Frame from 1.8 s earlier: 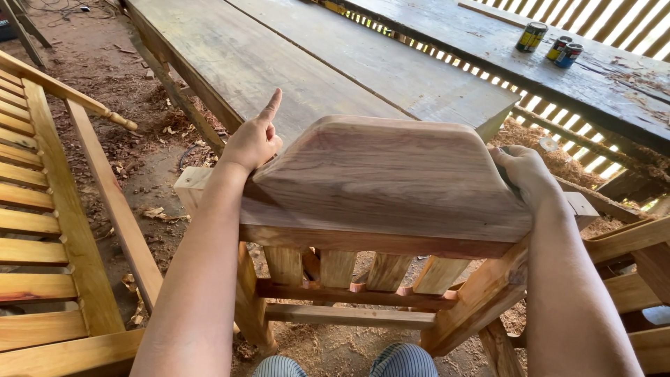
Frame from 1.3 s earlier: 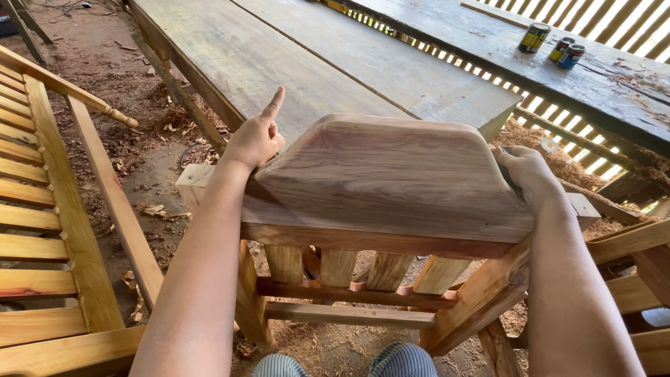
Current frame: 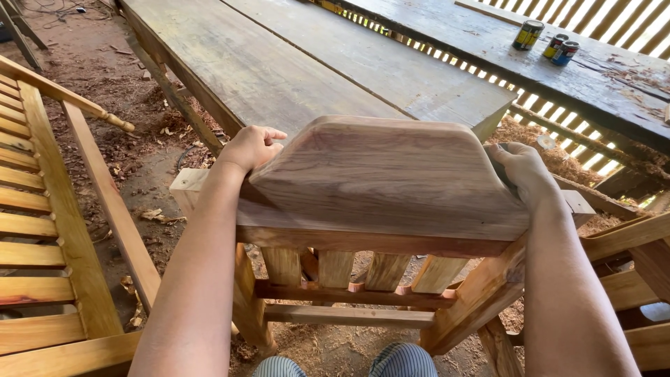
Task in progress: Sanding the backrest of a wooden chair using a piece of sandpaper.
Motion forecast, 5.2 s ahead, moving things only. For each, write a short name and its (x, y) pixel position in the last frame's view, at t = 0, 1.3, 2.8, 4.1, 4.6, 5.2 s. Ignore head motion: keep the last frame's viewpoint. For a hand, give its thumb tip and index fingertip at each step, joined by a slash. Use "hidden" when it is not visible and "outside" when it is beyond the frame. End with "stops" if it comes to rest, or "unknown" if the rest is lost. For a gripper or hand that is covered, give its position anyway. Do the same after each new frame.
dark folded piece of sandpaper: (500, 170) (500, 167) (501, 167) (493, 158) (498, 179) hidden
left hand: (281, 147)/(283, 133) (280, 145)/(282, 132) (281, 146)/(282, 133) (318, 164)/(286, 150) (295, 174)/(264, 167) (294, 170)/(265, 171)
right hand: (488, 145)/(495, 152) (488, 143)/(487, 152) (489, 142)/(488, 151) (503, 147)/(498, 156) (503, 181)/(503, 159) (429, 137)/(420, 117)

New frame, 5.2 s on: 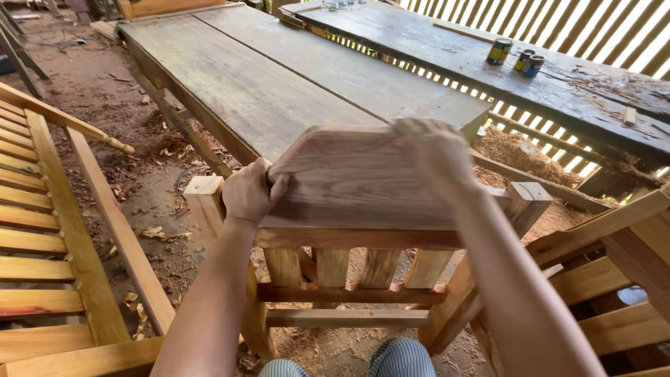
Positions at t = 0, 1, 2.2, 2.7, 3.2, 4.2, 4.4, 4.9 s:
dark folded piece of sandpaper: hidden hidden (381, 158) (364, 144) (314, 156) (406, 207) (327, 209) (354, 222)
left hand: (290, 173)/(264, 176) (283, 169)/(263, 178) (270, 169)/(260, 176) (268, 168)/(258, 176) (264, 169)/(258, 176) (256, 167)/(254, 171) (257, 166)/(254, 169) (265, 151)/(263, 183)
right hand: (404, 137)/(395, 121) (313, 137)/(295, 122) (340, 188)/(357, 146) (319, 184)/(339, 139) (277, 196)/(292, 146) (370, 201)/(413, 189) (303, 249)/(309, 210) (315, 253)/(338, 213)

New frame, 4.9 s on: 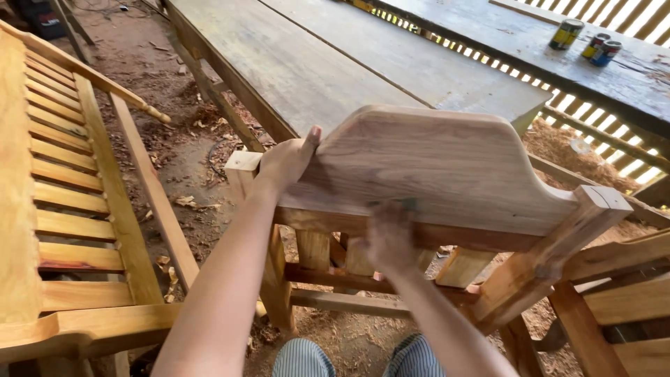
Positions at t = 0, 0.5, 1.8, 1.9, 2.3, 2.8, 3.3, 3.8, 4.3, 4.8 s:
dark folded piece of sandpaper: (395, 208) (382, 208) (516, 248) (516, 246) (525, 241) (445, 232) (331, 220) (301, 213) (322, 216) (439, 230)
right hand: (353, 236)/(379, 198) (354, 243)/(359, 206) (536, 250)/(538, 243) (542, 248)/(542, 241) (545, 237)/(548, 234) (457, 228)/(459, 224) (343, 216)/(345, 210) (306, 211)/(312, 210) (334, 215)/(338, 218) (461, 225)/(461, 225)

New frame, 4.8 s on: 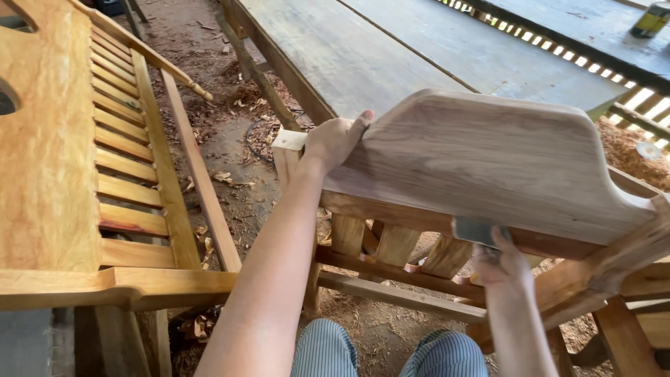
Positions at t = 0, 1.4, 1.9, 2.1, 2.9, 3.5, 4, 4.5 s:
dark folded piece of sandpaper: (478, 231) (550, 267) (439, 229) (529, 250) (443, 227) (517, 239) (547, 240) (566, 244)
left hand: (370, 114)/(353, 151) (367, 118)/(341, 151) (366, 120)/(339, 153) (365, 119)/(339, 152) (358, 123)/(344, 142) (355, 126)/(341, 144) (357, 125)/(343, 137) (358, 127)/(345, 136)
right hand: (504, 229)/(502, 229) (534, 265)/(542, 256) (401, 243)/(427, 221) (472, 247)/(514, 235) (397, 231)/(414, 203) (475, 232)/(525, 233) (528, 227)/(566, 238) (555, 231)/(587, 243)

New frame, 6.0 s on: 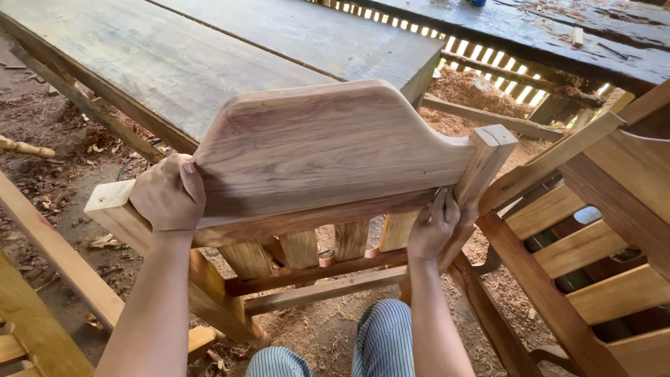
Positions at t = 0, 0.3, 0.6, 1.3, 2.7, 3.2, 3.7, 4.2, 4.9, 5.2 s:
dark folded piece of sandpaper: (442, 196) (446, 196) (451, 197) (376, 212) (375, 210) (238, 234) (290, 227) (352, 217) (311, 223) (303, 224)
left hand: (188, 160)/(185, 169) (187, 159)/(182, 163) (187, 162)/(183, 164) (183, 159)/(181, 165) (183, 163)/(182, 173) (179, 164)/(177, 164) (172, 164)/(176, 170) (168, 164)/(172, 168) (172, 165)/(173, 168) (154, 162)/(144, 176)
right hand: (431, 205)/(441, 190) (439, 207)/(447, 190) (438, 203)/(446, 187) (360, 214)/(366, 200) (351, 224)/(342, 217) (242, 245)/(217, 240) (281, 263)/(269, 231) (341, 249)/(336, 214) (325, 232)/(303, 228) (312, 237)/(292, 230)

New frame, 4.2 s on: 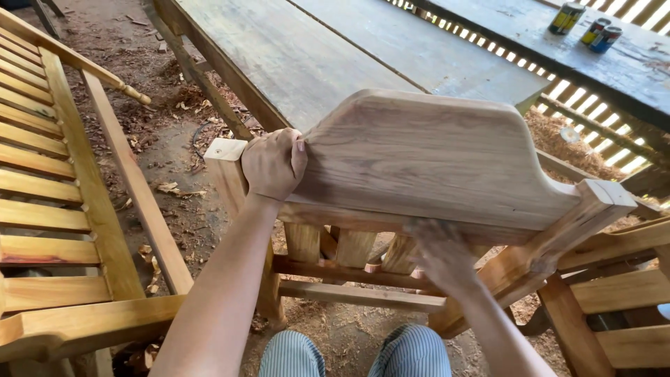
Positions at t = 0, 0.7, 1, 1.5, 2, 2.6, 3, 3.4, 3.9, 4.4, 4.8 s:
dark folded piece of sandpaper: (427, 228) (390, 223) (383, 222) (309, 214) (296, 210) (372, 222) (429, 228) (360, 219) (332, 215) (291, 210) (285, 207)
left hand: (299, 136)/(294, 139) (302, 136)/(294, 140) (283, 130)/(266, 139) (273, 132)/(261, 152) (279, 129)/(262, 154) (275, 137)/(255, 159) (280, 139)/(256, 159) (279, 140)/(260, 158) (285, 135)/(265, 157) stops
right hand: (408, 256)/(410, 221) (400, 235)/(383, 226) (386, 236)/(373, 224) (309, 226)/(294, 213) (294, 232)/(278, 215) (357, 228)/(349, 219) (422, 234)/(424, 227) (353, 229)/(347, 220) (326, 231)/(321, 216) (293, 225)/(285, 211) (298, 218)/(283, 203)

